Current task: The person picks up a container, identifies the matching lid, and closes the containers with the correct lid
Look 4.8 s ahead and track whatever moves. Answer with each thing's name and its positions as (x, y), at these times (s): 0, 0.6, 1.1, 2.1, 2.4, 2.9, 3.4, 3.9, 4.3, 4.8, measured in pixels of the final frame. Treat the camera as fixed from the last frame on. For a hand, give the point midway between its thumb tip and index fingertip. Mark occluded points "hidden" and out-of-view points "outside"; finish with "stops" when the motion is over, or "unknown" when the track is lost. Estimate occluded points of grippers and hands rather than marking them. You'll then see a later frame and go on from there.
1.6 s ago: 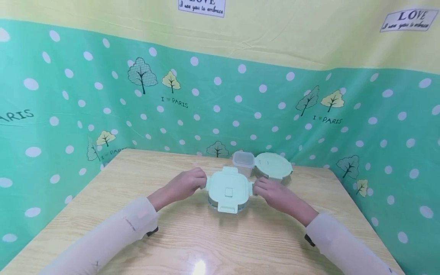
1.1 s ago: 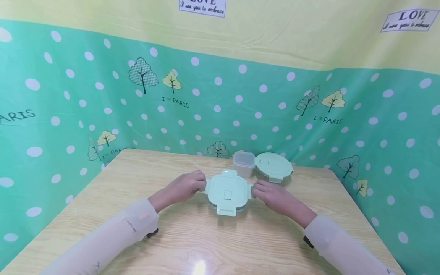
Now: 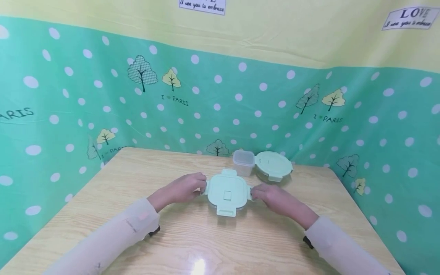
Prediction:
left hand: (197, 196) (203, 195) (207, 194) (206, 195) (206, 197) (207, 204) (212, 211) (219, 198) stops
right hand: (253, 201) (246, 197) (245, 198) (243, 198) (244, 197) (245, 193) (244, 187) (241, 191) (231, 207) (233, 206)

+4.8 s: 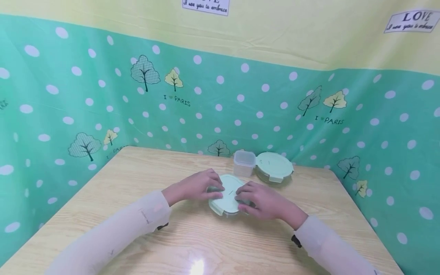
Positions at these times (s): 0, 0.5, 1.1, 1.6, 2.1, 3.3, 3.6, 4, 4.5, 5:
square mint green lid with clips: (230, 193) (229, 195) (229, 195) (228, 196) (229, 196) (230, 197) (230, 198) (231, 199) (223, 195) (212, 184)
square clear glass container: (230, 201) (229, 202) (229, 202) (228, 202) (229, 203) (230, 204) (230, 204) (231, 206) (224, 202) (212, 191)
left hand: (221, 196) (220, 201) (208, 195) (205, 198) (205, 198) (208, 198) (206, 201) (213, 212) (206, 208) (198, 199)
right hand: (234, 206) (237, 200) (246, 197) (246, 201) (245, 202) (245, 203) (246, 205) (243, 215) (234, 209) (223, 198)

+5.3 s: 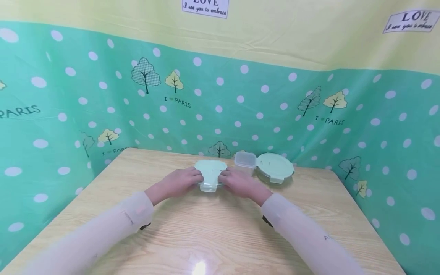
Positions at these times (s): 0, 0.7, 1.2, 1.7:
square mint green lid with clips: (210, 173) (214, 161) (217, 160) (218, 160)
square clear glass container: (210, 180) (214, 168) (217, 167) (218, 167)
left hand: (196, 185) (201, 170) (204, 170) (205, 168)
right hand: (219, 187) (221, 173) stops

